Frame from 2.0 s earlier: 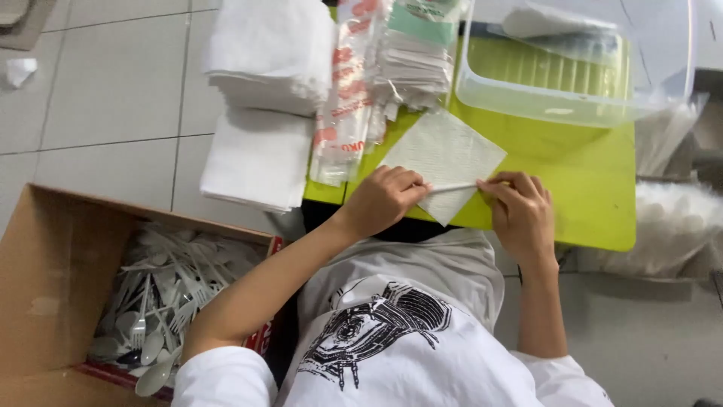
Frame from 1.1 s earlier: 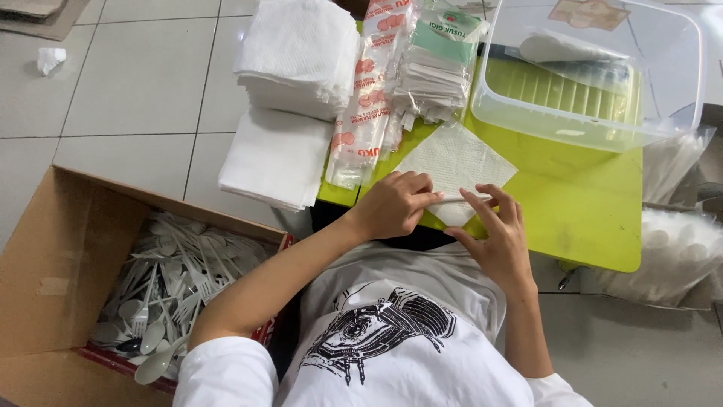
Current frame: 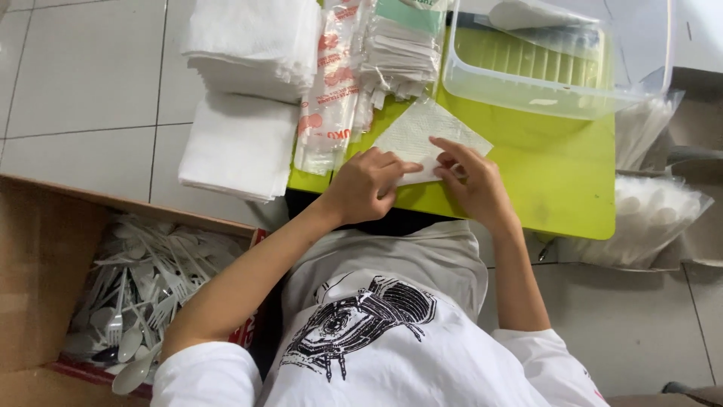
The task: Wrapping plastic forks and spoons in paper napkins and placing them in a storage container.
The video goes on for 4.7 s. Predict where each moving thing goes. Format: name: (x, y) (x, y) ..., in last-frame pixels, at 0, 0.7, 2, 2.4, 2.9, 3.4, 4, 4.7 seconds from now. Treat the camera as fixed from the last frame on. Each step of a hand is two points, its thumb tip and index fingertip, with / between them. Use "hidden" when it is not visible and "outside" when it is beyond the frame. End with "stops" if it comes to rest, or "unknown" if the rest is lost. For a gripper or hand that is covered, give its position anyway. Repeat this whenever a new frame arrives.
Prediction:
white plastic fork and spoon pair: (420, 173) (415, 177) (406, 172) (405, 164) (411, 165) (409, 165) (402, 162) (405, 151)
left hand: (392, 188)/(418, 170) (392, 189)/(412, 180) (383, 177)/(392, 171) (386, 160)/(393, 151) (390, 175)/(400, 147) (389, 160)/(392, 149) (378, 172)/(374, 151) (376, 161)/(373, 142)
right hand: (435, 173)/(433, 139) (451, 170)/(448, 164) (434, 182)/(422, 175) (433, 175)/(419, 163) (440, 172)/(434, 167) (445, 174)/(437, 163) (449, 171)/(441, 162) (455, 166)/(447, 155)

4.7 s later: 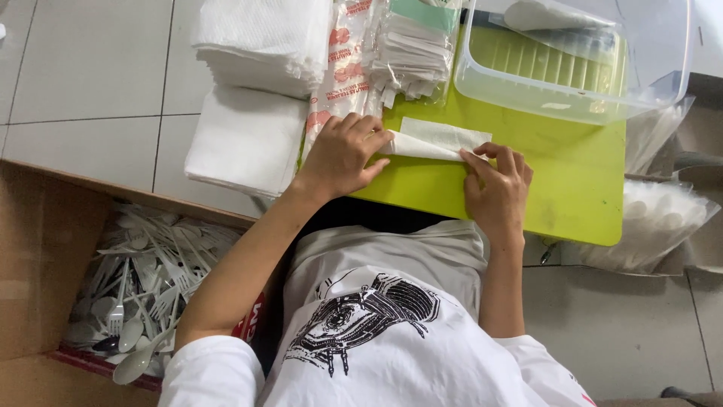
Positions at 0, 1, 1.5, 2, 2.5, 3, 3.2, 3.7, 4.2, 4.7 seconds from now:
white paper napkin: (432, 142) (430, 152) (429, 146) (421, 152) (433, 156) (437, 159) (433, 159) (438, 151) (432, 153) (415, 154)
left hand: (387, 157)/(385, 138) (384, 159)/(383, 144) (397, 168)/(392, 144) (385, 145)/(392, 129) (385, 136)/(394, 128) (384, 145)/(386, 138) (385, 140)/(389, 133) (392, 155)/(400, 119) (392, 144)/(387, 134) (405, 159)/(396, 129)
right hand: (468, 165)/(460, 154) (472, 164)/(467, 154) (468, 165)/(468, 151) (467, 165)/(467, 159) (478, 175)/(485, 167) (479, 178)/(482, 169) (479, 178)/(483, 169) (479, 176)/(485, 168) (469, 180)/(474, 171) (432, 185)/(439, 173)

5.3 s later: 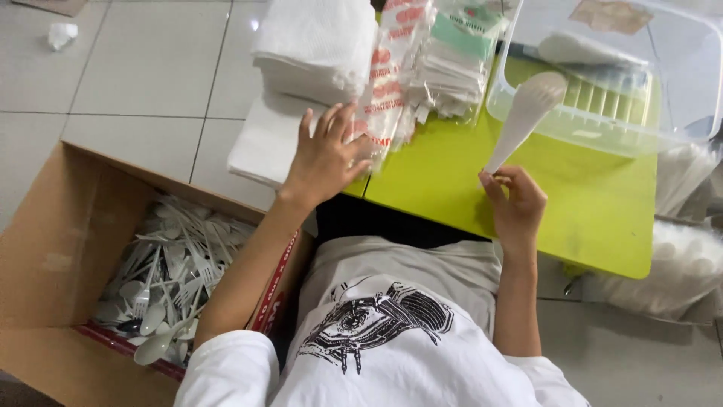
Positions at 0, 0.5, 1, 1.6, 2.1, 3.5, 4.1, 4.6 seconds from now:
white paper napkin: (520, 124) (514, 124) (530, 135) (568, 162) (535, 152) (492, 171) (503, 162) (438, 186)
white plastic fork and spoon pair: (525, 115) (520, 114) (540, 126) (581, 161) (547, 147) (504, 172) (514, 160) (445, 179)
clear plastic sleeve: (377, 113) (355, 193) (412, 329) (431, 217) (434, 201) (388, 198) (430, 184) (435, 203)
left hand: (368, 161)/(364, 140) (347, 248)/(363, 174) (434, 257)/(452, 244) (451, 189)/(450, 166) (448, 188)/(447, 167) (423, 178)/(425, 168) (431, 185)/(438, 171) (439, 183)/(443, 167)
right hand: (480, 176)/(483, 174) (478, 178)/(484, 172) (485, 176)/(491, 169) (493, 171)/(507, 165) (470, 184)/(477, 171) (574, 196)/(554, 167) (552, 164)/(564, 136) (475, 159)/(482, 138)

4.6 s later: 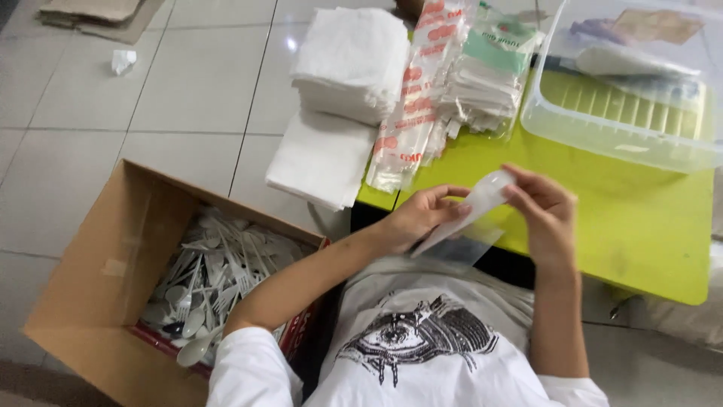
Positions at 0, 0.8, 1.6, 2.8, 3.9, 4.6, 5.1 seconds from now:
white paper napkin: (463, 213) (456, 192) (697, 74) (618, 87) hidden hidden hidden
white plastic fork and spoon pair: (471, 206) (453, 181) (685, 68) (610, 84) hidden hidden hidden
clear plastic sleeve: (461, 237) (474, 196) (714, 67) (619, 90) hidden hidden hidden
left hand: (465, 210)/(469, 193) (465, 161)/(451, 137) (671, 29)/(689, 10) (574, 64)/(556, 66) (425, 98)/(424, 104) (209, 315)/(198, 307) (262, 309)/(260, 298)
right hand: (501, 186)/(508, 165) (479, 226)/(481, 213) outside (662, 140)/(642, 114) (293, 82)/(281, 56) (222, 221)/(210, 216) (208, 229)/(202, 223)

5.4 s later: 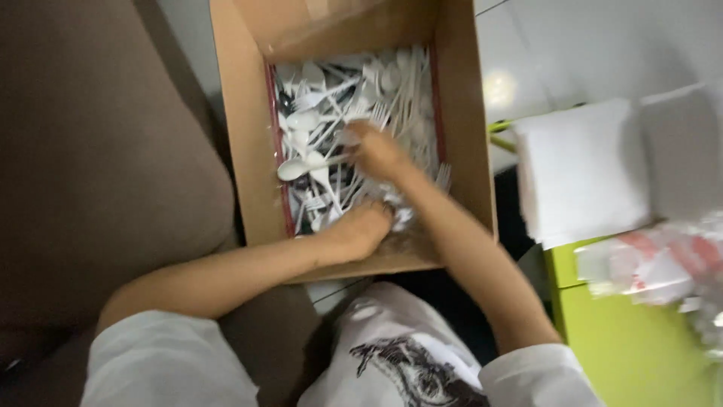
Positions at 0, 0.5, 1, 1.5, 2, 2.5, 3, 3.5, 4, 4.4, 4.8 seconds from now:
white plastic fork: hidden hidden (387, 191) (389, 157) (396, 131) (389, 140) (386, 136) (388, 106) (392, 104) (386, 125) (357, 125)
white plastic spoon: hidden hidden hidden hidden hidden hidden (361, 155) (373, 115) (387, 128) (390, 139) (360, 131)
left hand: (384, 221)/(386, 215) (384, 229)/(387, 219) (382, 228)/(387, 220) (310, 160)/(313, 159) (337, 170)/(326, 162) (348, 174)/(334, 172) (362, 165)/(356, 163) (372, 119)/(379, 115) (368, 130)/(378, 137) (360, 123)/(372, 115) (343, 93)/(341, 92)
right hand: (363, 150)/(351, 123) (393, 153)/(380, 147) (385, 196)/(371, 181) (371, 124)/(370, 120) (398, 135)/(397, 97) (383, 138)/(371, 119) (390, 151)/(382, 129) (392, 119)/(388, 100) (398, 122)/(389, 97) (393, 136)/(377, 115) (369, 141)/(358, 113)

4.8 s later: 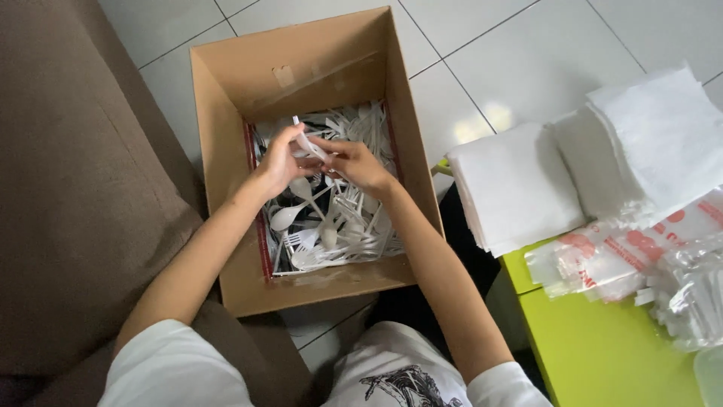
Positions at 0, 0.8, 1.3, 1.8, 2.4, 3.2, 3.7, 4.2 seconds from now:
white plastic fork: (315, 149) (338, 185) (509, 306) (640, 388) outside outside outside outside
white plastic spoon: (319, 154) (341, 189) (511, 310) (642, 394) outside outside outside outside
white paper napkin: (517, 187) (517, 187) (517, 187) (476, 188) outside outside outside outside
left hand: (298, 122)/(298, 123) (322, 110)/(325, 154) (492, 245)/(499, 230) (489, 197)/(486, 162) outside/(669, 402) outside outside outside
right hand: (327, 161)/(314, 138) (354, 208)/(359, 198) (525, 346)/(517, 330) outside outside outside outside outside

